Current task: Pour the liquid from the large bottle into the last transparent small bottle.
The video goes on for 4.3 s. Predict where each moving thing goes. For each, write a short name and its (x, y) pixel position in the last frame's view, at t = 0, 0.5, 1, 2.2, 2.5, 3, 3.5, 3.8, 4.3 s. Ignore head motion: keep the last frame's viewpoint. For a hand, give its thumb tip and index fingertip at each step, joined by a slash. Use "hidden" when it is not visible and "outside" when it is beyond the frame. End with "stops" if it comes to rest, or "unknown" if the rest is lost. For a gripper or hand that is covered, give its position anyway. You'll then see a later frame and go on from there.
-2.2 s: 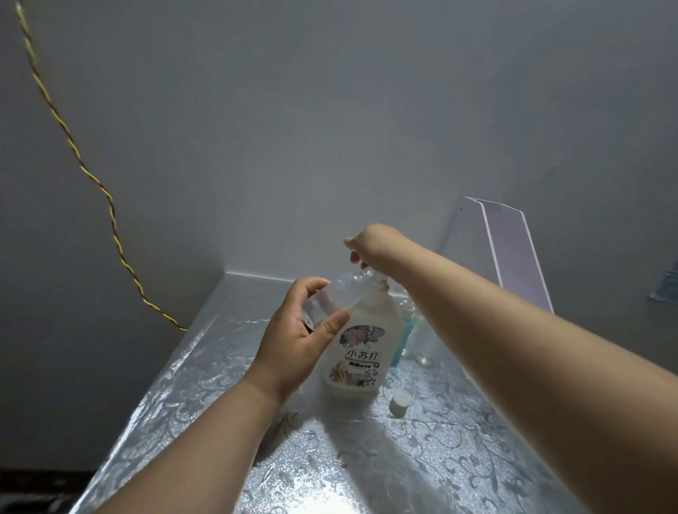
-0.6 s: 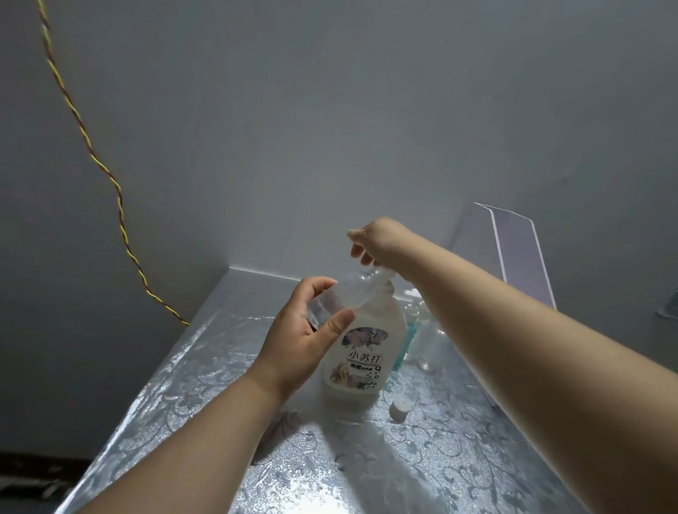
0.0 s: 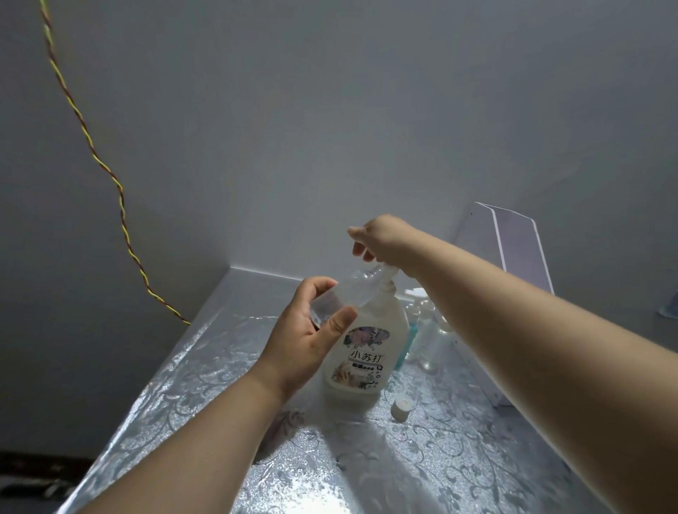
large white pump bottle: (367, 346) (365, 345) (364, 346) (369, 344) (370, 344) (373, 345) (371, 345) (374, 346) (390, 352)
left hand: (358, 311)/(344, 292) (356, 310)/(342, 290) (364, 323)/(344, 295) (360, 314)/(354, 297) (359, 312)/(357, 297) (358, 315)/(356, 294) (360, 314)/(356, 294) (360, 314)/(358, 294) (356, 334)/(350, 284)
right hand: (354, 228)/(357, 255) (355, 232)/(358, 257) (357, 238)/(355, 266) (357, 226)/(353, 254) (360, 228)/(357, 254) (355, 235)/(354, 259) (361, 234)/(359, 255) (373, 214)/(363, 240) (414, 257)/(410, 261)

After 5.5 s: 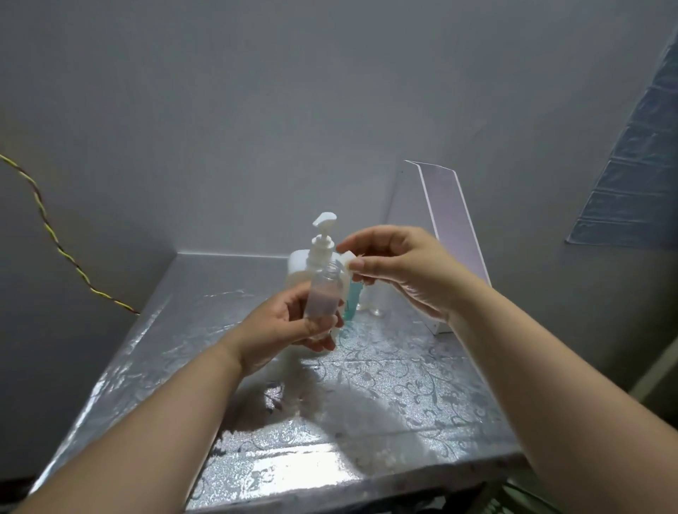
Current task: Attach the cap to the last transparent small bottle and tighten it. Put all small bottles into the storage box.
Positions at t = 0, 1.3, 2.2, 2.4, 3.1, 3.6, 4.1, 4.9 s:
large white pump bottle: (304, 274) (304, 274) (304, 274) (304, 274) (323, 294) (372, 278) (513, 221) (481, 247)
small clear bottle: (323, 298) (329, 304) (350, 295) (371, 291) (368, 301) (378, 297) stops
white screw cap: (347, 261) (342, 278) (363, 267) (375, 264) (371, 271) hidden hidden (372, 275)
left hand: (340, 328)/(343, 299) (344, 326)/(345, 306) (335, 311)/(336, 279) (318, 291)/(298, 274) (330, 313)/(306, 267) (360, 297)/(341, 266) (433, 219)/(417, 212) (452, 289)/(433, 256)
right hand: (347, 269)/(337, 253) (333, 284)/(336, 275) (354, 260)/(368, 270) (369, 265)/(385, 274) (356, 269)/(359, 256) (352, 286)/(357, 234) (456, 217)/(478, 195) (445, 251)/(474, 247)

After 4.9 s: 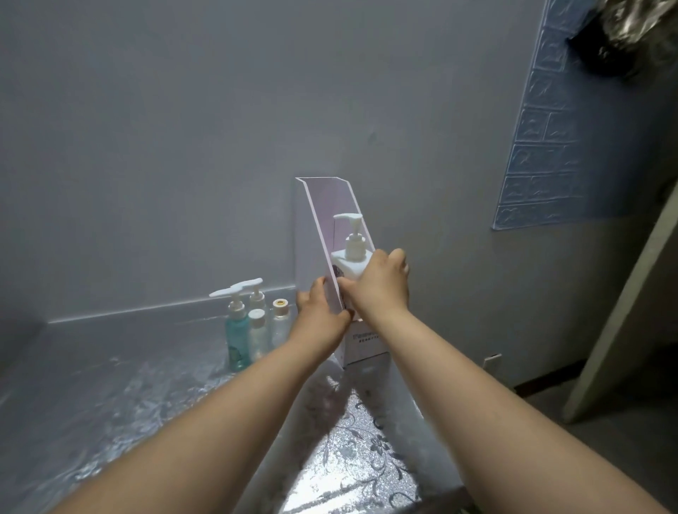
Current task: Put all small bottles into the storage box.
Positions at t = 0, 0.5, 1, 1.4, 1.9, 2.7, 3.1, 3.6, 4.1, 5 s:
large white pump bottle: (353, 271) (353, 286) (336, 264) (326, 232) stops
small teal pump bottle: (237, 337) (237, 337) (237, 337) (237, 337) (237, 337) (234, 338) (236, 259) (345, 252) (345, 257) (361, 283)
small clear pump bottle: (257, 302) (257, 302) (257, 302) (257, 302) (257, 302) (260, 300) (289, 242) (354, 242) hidden hidden
left hand: (351, 315)/(331, 279) (362, 313)/(335, 279) (356, 313)/(327, 277) (350, 313)/(326, 279) (327, 312)/(315, 284) (242, 286)/(233, 277) (246, 212)/(247, 214) (334, 194)/(330, 193) (336, 210)/(335, 207) (359, 243)/(355, 247)
right hand: (337, 274)/(372, 262) (368, 297)/(369, 268) (357, 256)/(347, 249) (339, 251)/(330, 241) (327, 244)/(316, 232) (260, 278)/(261, 286) (302, 201)/(299, 211) (356, 215)/(355, 217) (361, 241)/(351, 243) (372, 252)/(371, 228)

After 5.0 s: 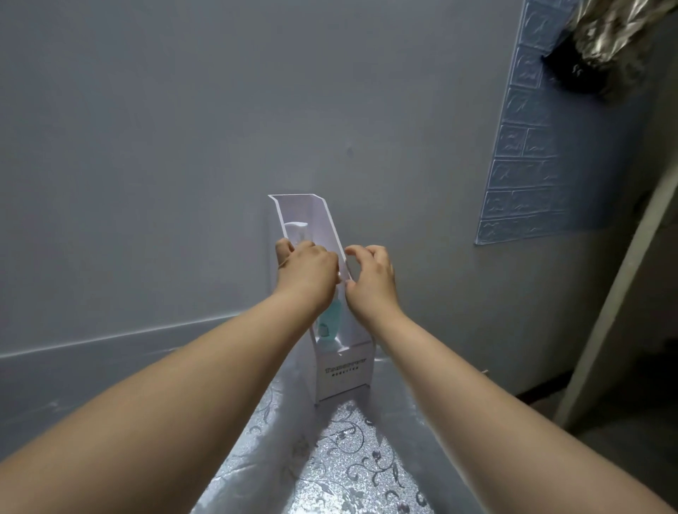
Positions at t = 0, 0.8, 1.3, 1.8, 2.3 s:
small clear bottle: (213, 393) (213, 393) (213, 393) (222, 375) (304, 297)
white screw cap: (217, 352) (217, 352) (217, 352) (231, 337) (295, 258)
small teal pump bottle: (329, 316) (306, 334) stops
small bottle with gold-topped cap: (245, 364) (245, 364) (245, 364) (257, 351) (334, 306)
left hand: (334, 265)/(330, 269) (308, 262)/(303, 245) (224, 330)/(217, 309) (240, 339)/(231, 333) (307, 259)/(295, 259)
right hand: (348, 275)/(347, 249) (346, 285)/(337, 249) (246, 330)/(230, 314) (262, 317)/(253, 311) (340, 276)/(332, 278)

